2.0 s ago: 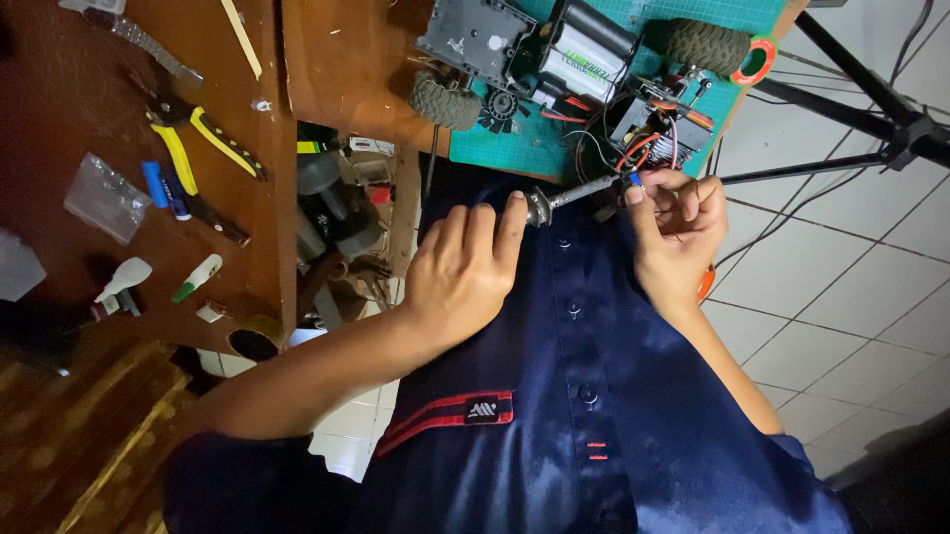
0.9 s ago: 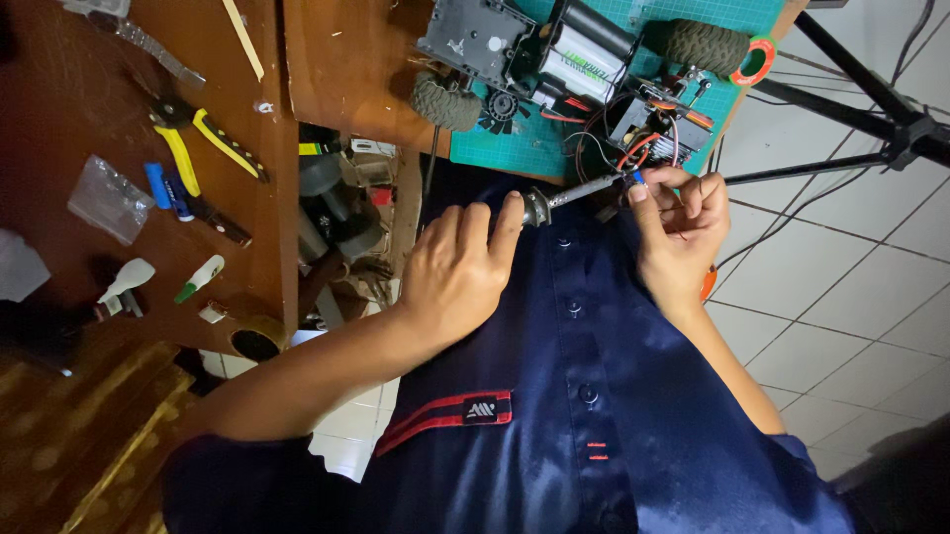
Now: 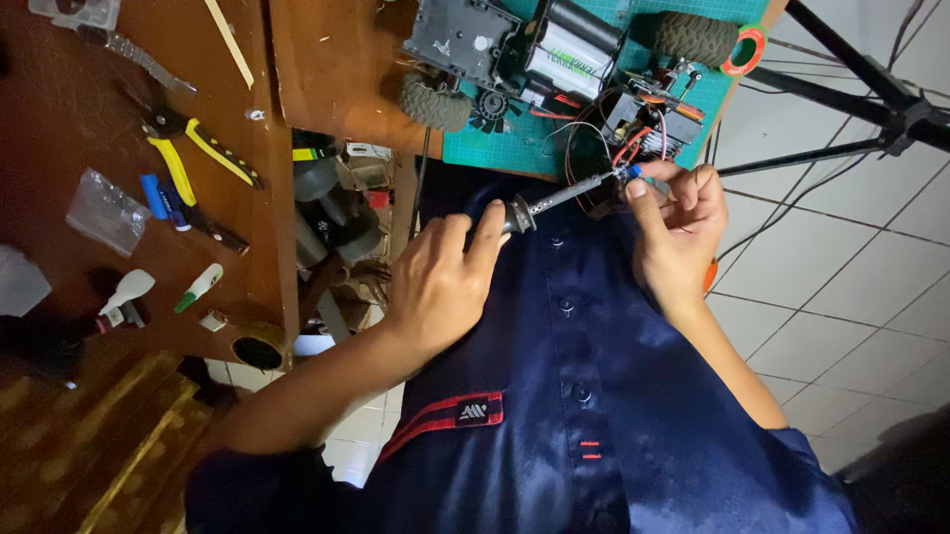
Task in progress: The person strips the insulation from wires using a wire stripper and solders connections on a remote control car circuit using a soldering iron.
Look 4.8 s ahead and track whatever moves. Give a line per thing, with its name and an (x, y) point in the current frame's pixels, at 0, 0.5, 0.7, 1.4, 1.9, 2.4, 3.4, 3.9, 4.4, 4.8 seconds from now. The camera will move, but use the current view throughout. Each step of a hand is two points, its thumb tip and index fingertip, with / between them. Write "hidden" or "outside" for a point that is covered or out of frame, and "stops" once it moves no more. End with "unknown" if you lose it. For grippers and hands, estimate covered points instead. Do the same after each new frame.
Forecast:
right hand: (636, 187)/(681, 200) (638, 188)/(681, 202) (631, 194)/(680, 202) (632, 192)/(679, 204) (624, 191)/(675, 203) (621, 193)/(669, 207) stops

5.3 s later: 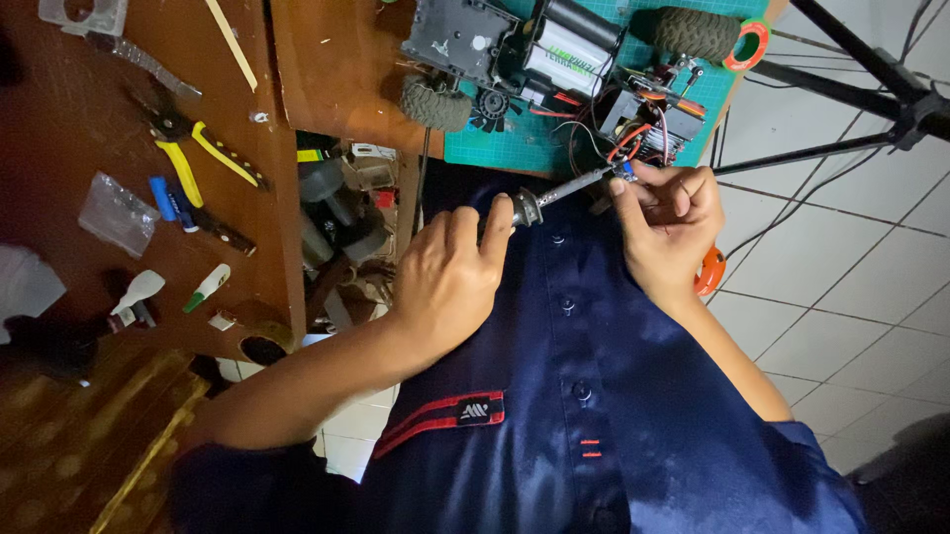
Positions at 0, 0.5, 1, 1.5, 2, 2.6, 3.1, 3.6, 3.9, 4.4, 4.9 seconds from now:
soldering iron: (525, 208) (526, 206) (528, 205) (530, 205) (503, 202) (532, 214) stops
small blue circuit module: (625, 171) (621, 170) (621, 169) (622, 167) (634, 176) (627, 187) stops
left hand: (488, 237)/(499, 194) (485, 238)/(497, 189) (487, 236)/(498, 190) (491, 234)/(498, 190) (471, 231)/(474, 195) (510, 240)/(508, 204) (510, 239)/(508, 202) (495, 239)/(508, 199) stops
right hand: (621, 186)/(667, 199) (620, 184)/(667, 196) (619, 183)/(664, 194) (618, 184)/(666, 194) (632, 195)/(680, 204) (626, 202)/(673, 212) (623, 204)/(669, 216) stops

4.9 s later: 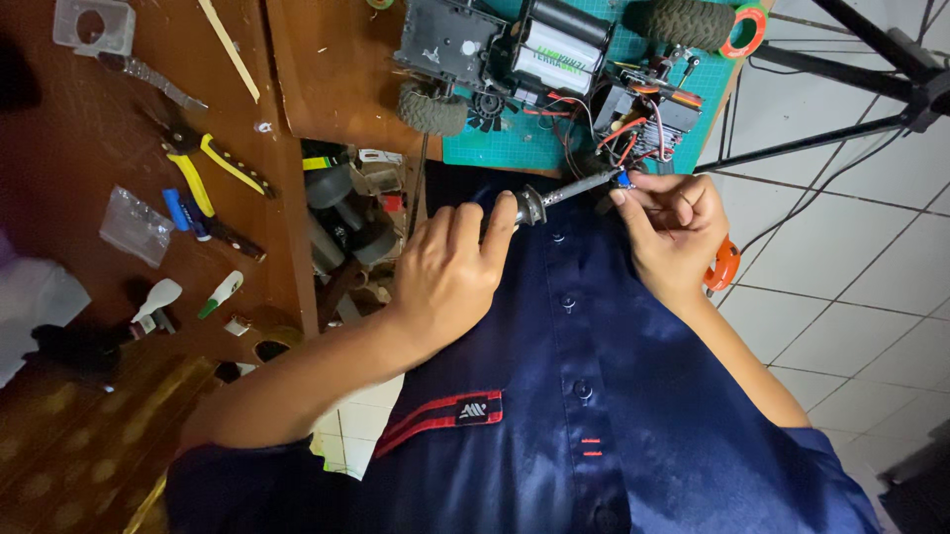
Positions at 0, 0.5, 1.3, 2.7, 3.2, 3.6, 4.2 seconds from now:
right hand: (625, 195)/(672, 209) (630, 193)/(675, 207) (629, 195)/(675, 208) (628, 198)/(671, 223) (628, 197)/(671, 223) (625, 196)/(671, 229) (624, 194)/(668, 232)

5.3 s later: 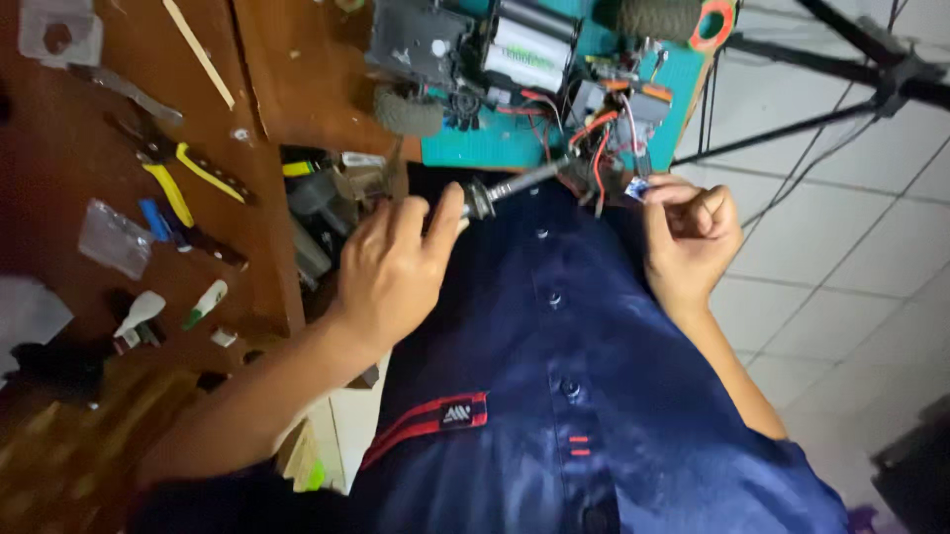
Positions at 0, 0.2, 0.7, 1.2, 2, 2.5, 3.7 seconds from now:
soldering iron: (478, 200) (492, 209) (435, 202) (278, 109) (315, 54) (309, 56) (378, 34)
small blue circuit module: (637, 188) (637, 179) (646, 184) (669, 160) (670, 138) hidden (701, 206)
left hand: (456, 225)/(456, 189) (477, 235)/(473, 197) (438, 219)/(420, 197) (301, 117)/(276, 107) (332, 52)/(286, 26) (336, 75)/(286, 50) (691, 228)/(715, 167)
right hand: (653, 196)/(692, 220) (645, 192)/(688, 211) (660, 194)/(696, 192) (739, 157)/(702, 149) (682, 152)/(686, 134) (650, 153)/(677, 119) (726, 220)/(700, 192)

